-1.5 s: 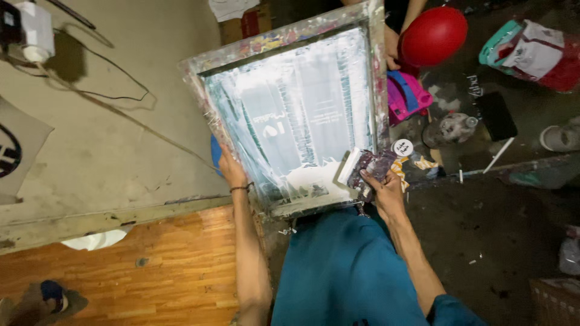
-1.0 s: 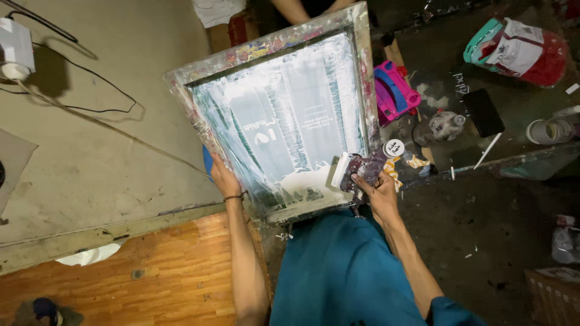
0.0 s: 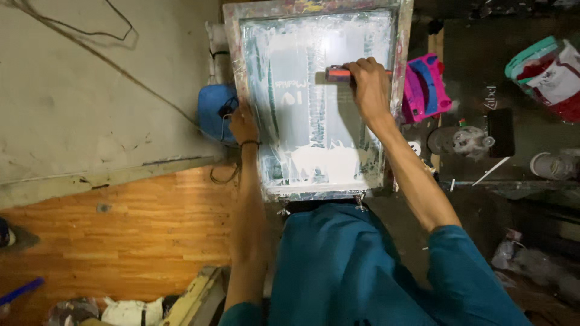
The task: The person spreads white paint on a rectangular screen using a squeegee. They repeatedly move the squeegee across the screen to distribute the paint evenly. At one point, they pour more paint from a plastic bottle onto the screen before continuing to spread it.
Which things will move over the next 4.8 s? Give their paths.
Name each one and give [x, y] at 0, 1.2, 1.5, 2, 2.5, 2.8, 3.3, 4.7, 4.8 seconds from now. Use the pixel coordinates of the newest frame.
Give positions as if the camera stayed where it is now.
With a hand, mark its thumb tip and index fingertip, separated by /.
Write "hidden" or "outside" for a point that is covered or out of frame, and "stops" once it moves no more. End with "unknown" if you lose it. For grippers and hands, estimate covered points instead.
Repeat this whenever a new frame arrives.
paint-stained screen printing frame: [318, 100] [325, 91] [334, 99] [323, 91] [319, 96] [327, 94] [324, 99] [321, 97] [319, 95]
red-handled squeegee: [358, 73] [317, 164] [301, 113] [302, 69] [303, 117] [320, 153] [338, 182] [341, 162] [334, 149]
left hand: [242, 101]/[251, 117] [241, 101]/[250, 105] [242, 108]/[251, 110] [249, 101]/[258, 109] [252, 97]/[260, 109] [246, 95]/[258, 104] [233, 104]/[245, 107] [235, 98]/[242, 102] [235, 102]/[243, 101]
right hand: [354, 76]/[346, 67] [311, 167]/[305, 162] [295, 119]/[293, 117] [300, 73]/[284, 62] [297, 117]/[292, 115] [314, 161]/[307, 147] [336, 190]/[338, 175] [332, 160]/[329, 162] [325, 149]/[322, 142]

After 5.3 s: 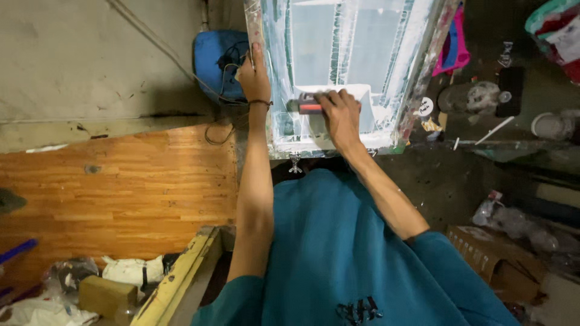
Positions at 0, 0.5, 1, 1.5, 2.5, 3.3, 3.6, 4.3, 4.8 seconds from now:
paint-stained screen printing frame: [343, 43] [344, 46] [339, 54] [343, 52] [340, 45] [335, 43] [335, 38] [331, 49] [324, 61]
red-handled squeegee: [328, 105] [387, 111] [364, 133] [382, 132] [382, 128] [384, 112] [371, 100] [392, 21] [361, 29]
left hand: [255, 49]/[262, 47] [258, 47]/[265, 52] [258, 47]/[268, 54] [258, 49]/[267, 58] [249, 48]/[259, 61] [245, 42]/[252, 45] [245, 44]/[251, 47] [246, 40]/[253, 52] [248, 60]/[250, 69]
right hand: [324, 104]/[318, 93] [385, 117]/[369, 101] [363, 139]/[354, 130] [385, 136]/[371, 124] [376, 135]/[381, 119] [376, 115]/[376, 100] [362, 99]/[358, 97] [382, 26]/[375, 11] [355, 24]/[350, 21]

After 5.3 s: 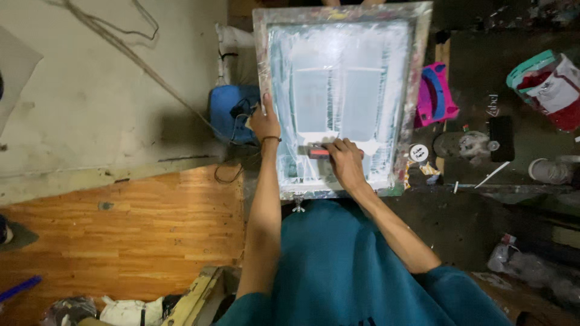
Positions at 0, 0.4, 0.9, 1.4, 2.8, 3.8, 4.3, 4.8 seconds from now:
paint-stained screen printing frame: [338, 104] [351, 103] [353, 104] [338, 103] [337, 103] [338, 117] [339, 109] [345, 105]
red-handled squeegee: [335, 151] [325, 118] [334, 71] [318, 71] [366, 179] [359, 162] [361, 178] [360, 194]
left hand: [267, 93]/[269, 102] [266, 105]/[270, 112] [268, 109]/[269, 108] [270, 96]/[274, 105] [255, 104]/[264, 110] [255, 103]/[262, 104] [262, 101]/[259, 94] [262, 107]/[270, 108]
right hand: [330, 152]/[325, 150] [316, 122]/[312, 117] [328, 78]/[314, 61] [310, 70]/[304, 66] [360, 187]/[363, 171] [359, 168]/[357, 153] [362, 181]/[363, 171] [356, 202]/[358, 188]

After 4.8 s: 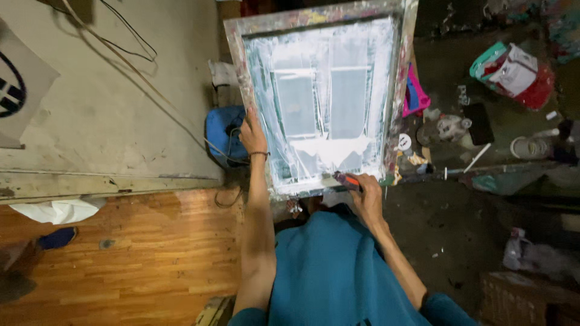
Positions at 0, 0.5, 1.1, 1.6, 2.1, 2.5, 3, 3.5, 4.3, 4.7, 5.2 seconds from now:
paint-stained screen printing frame: [324, 101] [318, 103] [315, 101] [317, 103] [313, 105] [313, 101] [313, 98] [310, 95] [312, 95] [313, 94] [315, 101]
red-handled squeegee: [351, 182] [359, 178] [364, 153] [359, 150] [358, 160] [359, 163] [361, 165] [363, 166] [365, 167] [363, 167] [367, 152]
left hand: [249, 111]/[257, 114] [246, 107]/[254, 112] [245, 105]/[250, 108] [246, 107]/[250, 112] [245, 110]/[250, 116] [244, 110]/[246, 112] [244, 106]/[250, 112] [243, 107]/[248, 110] [240, 109]/[245, 112] stops
right hand: [349, 192]/[348, 176] [356, 186]/[357, 170] [364, 163]/[362, 146] [358, 160]/[358, 145] [355, 169]/[356, 153] [356, 173]/[358, 157] [357, 176]/[359, 160] [360, 175]/[363, 158] [362, 176]/[363, 160] [360, 177]/[363, 161] [365, 162]/[363, 146]

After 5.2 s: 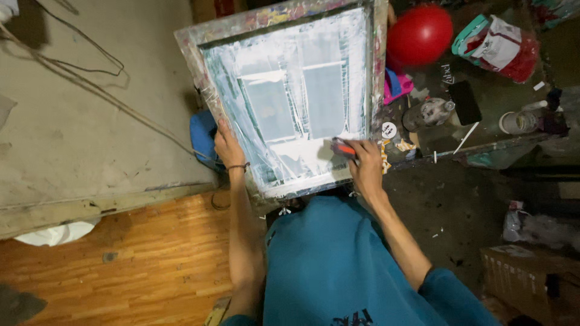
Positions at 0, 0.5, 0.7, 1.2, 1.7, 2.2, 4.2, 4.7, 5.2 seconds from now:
paint-stained screen printing frame: [293, 101] [301, 99] [297, 98] [296, 110] [299, 99] [302, 97] [305, 93] [287, 110] [309, 102]
red-handled squeegee: [350, 149] [335, 120] [330, 71] [315, 75] [319, 140] [272, 72] [333, 156] [338, 147] [341, 141]
left hand: [218, 121]/[226, 122] [223, 120]/[232, 120] [225, 121]/[230, 116] [233, 125]/[237, 131] [232, 109]/[236, 116] [227, 117]/[236, 124] [230, 126]/[222, 113] [215, 123]/[230, 125] [221, 112]/[230, 119]
right hand: [349, 160]/[346, 144] [330, 120]/[324, 122] [325, 71]/[316, 62] [310, 74]/[306, 73] [315, 144]/[309, 141] [265, 70]/[258, 64] [325, 165]/[329, 158] unknown

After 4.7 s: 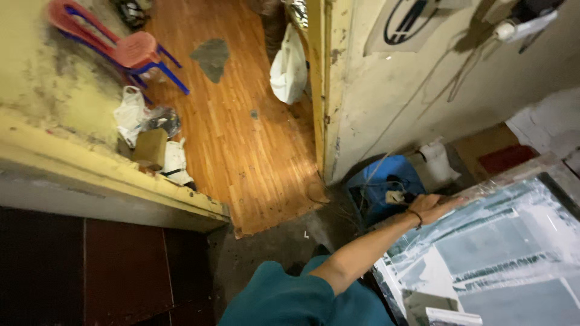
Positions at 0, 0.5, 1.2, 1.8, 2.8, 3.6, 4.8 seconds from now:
paint-stained screen printing frame: [503, 272] [508, 292] [503, 290] [504, 276] [491, 263] [496, 261] [513, 283]
left hand: [462, 199]/[450, 208] [462, 198]/[446, 204] [462, 196]/[454, 201] [460, 198]/[448, 205] [452, 194]/[434, 209] [458, 197]/[445, 199] [463, 203]/[455, 209]

